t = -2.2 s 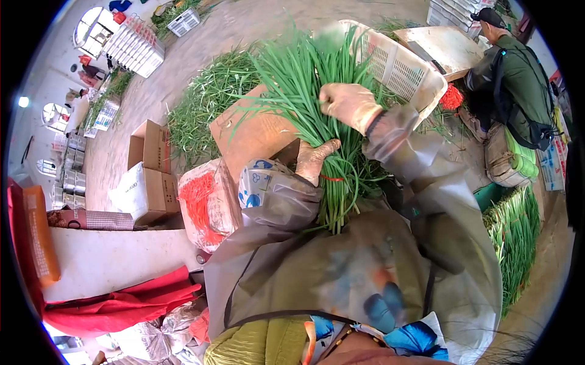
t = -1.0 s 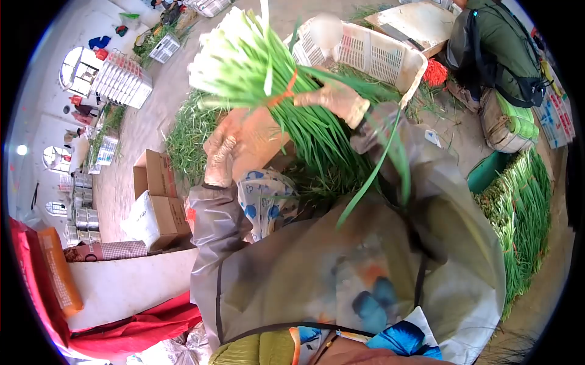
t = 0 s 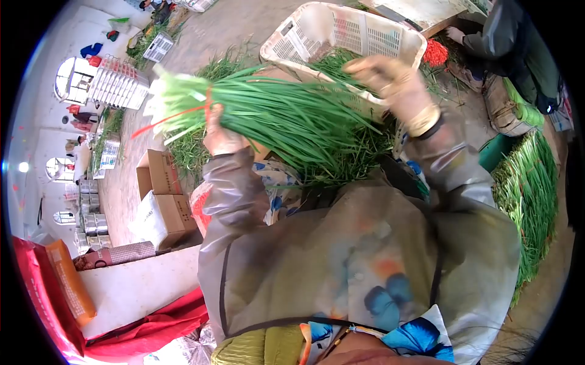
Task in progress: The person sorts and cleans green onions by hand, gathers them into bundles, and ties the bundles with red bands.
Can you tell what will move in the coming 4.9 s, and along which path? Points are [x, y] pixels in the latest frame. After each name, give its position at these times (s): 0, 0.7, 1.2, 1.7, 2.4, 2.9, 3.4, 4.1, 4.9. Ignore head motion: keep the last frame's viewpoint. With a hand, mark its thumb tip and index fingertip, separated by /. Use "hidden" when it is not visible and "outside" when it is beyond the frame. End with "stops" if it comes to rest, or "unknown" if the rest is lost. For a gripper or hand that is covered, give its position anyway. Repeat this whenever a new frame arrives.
green onion bundle tied with red band: [261, 111] [299, 99] [260, 99] [281, 82] [373, 115] [376, 130] [454, 136] [477, 323] hidden
left hand: [220, 106]/[213, 90] [284, 96]/[275, 77] [254, 106]/[252, 84] [209, 92]/[222, 68] [371, 122]/[382, 99] [378, 151]/[381, 118] [467, 165]/[465, 94] [366, 94]/[369, 84] [360, 141]/[361, 129]
right hand: [361, 75]/[354, 69] [279, 72]/[284, 32] [233, 95]/[246, 30] [452, 134]/[456, 124] [406, 103]/[411, 101] [487, 95]/[479, 92] [418, 164]/[431, 127] [494, 345]/[492, 342] [488, 130]/[485, 126]

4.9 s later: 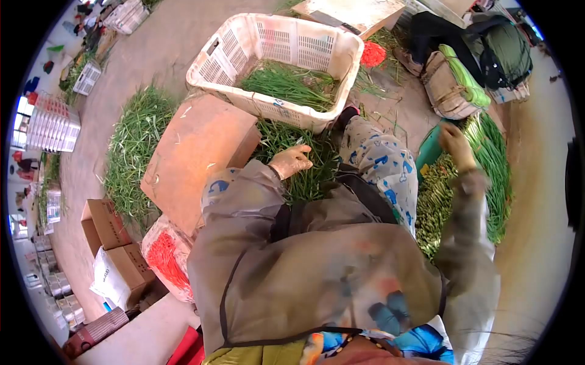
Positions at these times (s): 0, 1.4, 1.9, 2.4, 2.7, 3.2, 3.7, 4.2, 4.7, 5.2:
handful of loose untrimmed green onions: [294, 89] [275, 90] [263, 78] [278, 81] [281, 122] [220, 172] [219, 181] [200, 232] [205, 276] [198, 236]
left hand: [310, 166]/[308, 150] [282, 159]/[280, 143] [278, 156]/[274, 142] [303, 140]/[304, 105] [286, 147]/[296, 113] [226, 153]/[208, 143] [214, 162]/[195, 148] [146, 236]/[154, 208] [155, 285]/[152, 265] [209, 221]/[212, 206]
right hand: [443, 131]/[439, 127] [298, 127]/[307, 127] [304, 108]/[305, 107] [317, 129]/[313, 130] [323, 142]/[317, 144] [325, 151]/[321, 137] [278, 145]/[261, 139] [282, 235]/[280, 232] [261, 167]/[260, 165] [246, 226]/[250, 211]

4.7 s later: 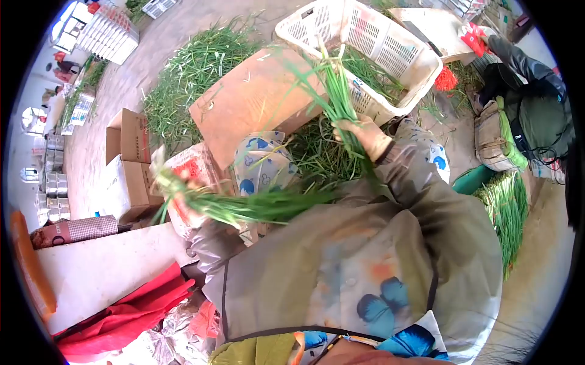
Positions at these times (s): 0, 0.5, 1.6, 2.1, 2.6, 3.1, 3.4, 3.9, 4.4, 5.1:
handful of loose untrimmed green onions: [233, 205] [276, 144] [287, 158] [291, 158] [284, 162] [295, 164] [297, 165] [294, 171] [277, 167] [298, 161]
small bunch of sorted green onions: hidden hidden hidden hidden hidden hidden hidden hidden [349, 143] [359, 103]
left hand: [178, 193]/[185, 172] [279, 144]/[286, 133] [286, 159]/[294, 147] [289, 161]/[296, 148] [274, 157]/[290, 143] [293, 160]/[304, 147] [292, 156]/[303, 146] [285, 162]/[301, 144] [266, 164]/[282, 143] [296, 156]/[308, 149]
right hand: [339, 121]/[336, 121] [309, 164]/[314, 155] [314, 118]/[320, 111] [348, 85]/[346, 87] [328, 132]/[314, 133] [339, 74]/[321, 73] [314, 129]/[310, 116] [442, 36]/[437, 36] [341, 136]/[339, 133] [340, 92]/[345, 75]

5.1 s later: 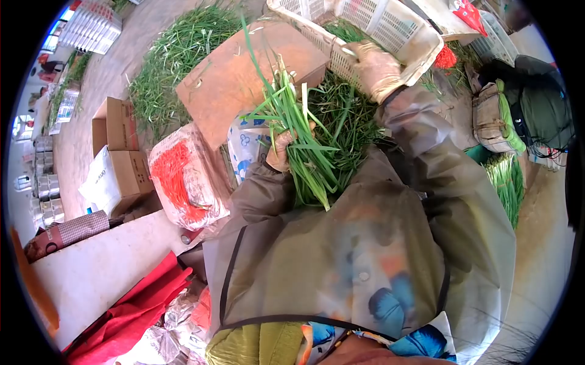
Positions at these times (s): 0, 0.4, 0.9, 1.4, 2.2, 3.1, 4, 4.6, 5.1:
handful of loose untrimmed green onions: [297, 137] [300, 137] [296, 137] [294, 139] [294, 123] [296, 124] [293, 127] [298, 123] [292, 129]
small bunch of sorted green onions: [364, 75] [325, 118] [349, 106] [353, 173] [365, 103] [365, 110] [351, 109] [336, 113] [372, 95]
left hand: [295, 131]/[308, 124] [301, 131]/[307, 118] [297, 131]/[305, 128] [285, 122]/[300, 121] [293, 123]/[300, 95] [294, 131]/[301, 118] [290, 127]/[299, 116] [302, 122]/[307, 106] [294, 125]/[296, 115]
right hand: [344, 62]/[348, 45] [305, 115]/[305, 102] [344, 97]/[336, 80] [340, 174]/[328, 164] [352, 77]/[344, 73] [328, 76]/[332, 82] [330, 85]/[328, 84] [300, 98]/[309, 96] [344, 61]/[346, 57]

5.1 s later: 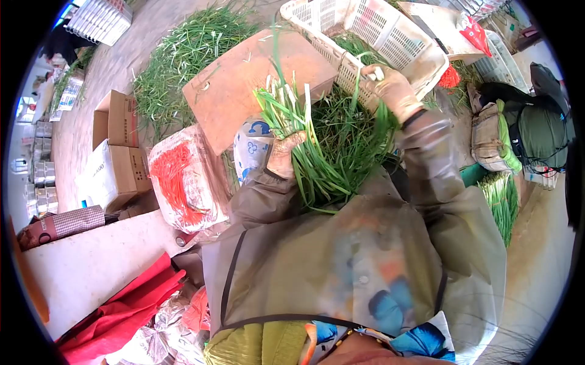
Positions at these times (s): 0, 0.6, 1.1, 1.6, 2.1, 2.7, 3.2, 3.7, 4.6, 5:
handful of loose untrimmed green onions: [302, 141] [272, 151] [254, 167] [265, 142] [265, 153] [305, 132] [290, 142] [297, 137] stops
small bunch of sorted green onions: [382, 114] [405, 89] [405, 127] [356, 145] [380, 126] [379, 110] [394, 88] [378, 87] [355, 135] [350, 134]
left hand: [304, 138]/[306, 127] [241, 127]/[244, 120] [194, 145]/[198, 133] [222, 125]/[238, 114] [227, 129]/[235, 117] [322, 135]/[319, 118] [294, 141]/[297, 130] [305, 134]/[312, 122] [305, 132]/[310, 123] [297, 133]/[307, 124]
right hand: [358, 79]/[360, 75] [398, 52]/[392, 46] [397, 81]/[385, 80] [327, 134]/[324, 126] [355, 94]/[353, 89] [344, 72]/[339, 71] [371, 66]/[371, 59] [362, 57]/[368, 47] [323, 115]/[323, 115] [314, 115]/[315, 115]

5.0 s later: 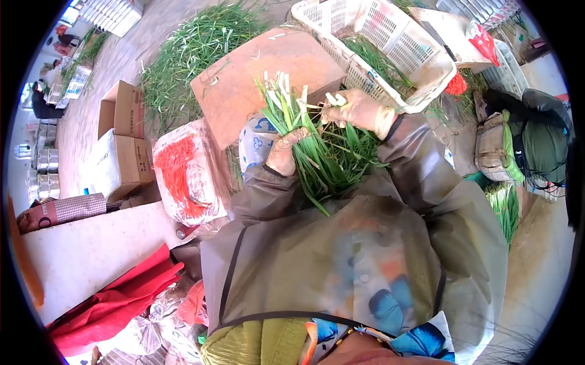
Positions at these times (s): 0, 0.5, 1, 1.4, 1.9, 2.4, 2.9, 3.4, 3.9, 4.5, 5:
small bunch of sorted green onions: [354, 135] [343, 141] [344, 141] [387, 119] [340, 130] [343, 139] [361, 138] [368, 122] [382, 104] [345, 142] [343, 147]
left hand: [302, 131]/[313, 123] [302, 128]/[316, 123] [315, 136]/[316, 125] [307, 138]/[305, 130] [321, 132]/[312, 120] [325, 137]/[319, 118] [327, 143]/[321, 126] [325, 138]/[319, 123] [322, 143]/[317, 124] [312, 127]/[308, 116] [309, 128]/[309, 119]
right hand: [320, 114]/[321, 114] [320, 126]/[321, 117] [320, 124]/[318, 126] [393, 67]/[379, 64] [311, 106]/[316, 96] [318, 121]/[326, 112] [329, 125]/[331, 122] [330, 115]/[340, 106] [347, 79]/[352, 74] [316, 122]/[323, 111] [324, 128]/[324, 129]

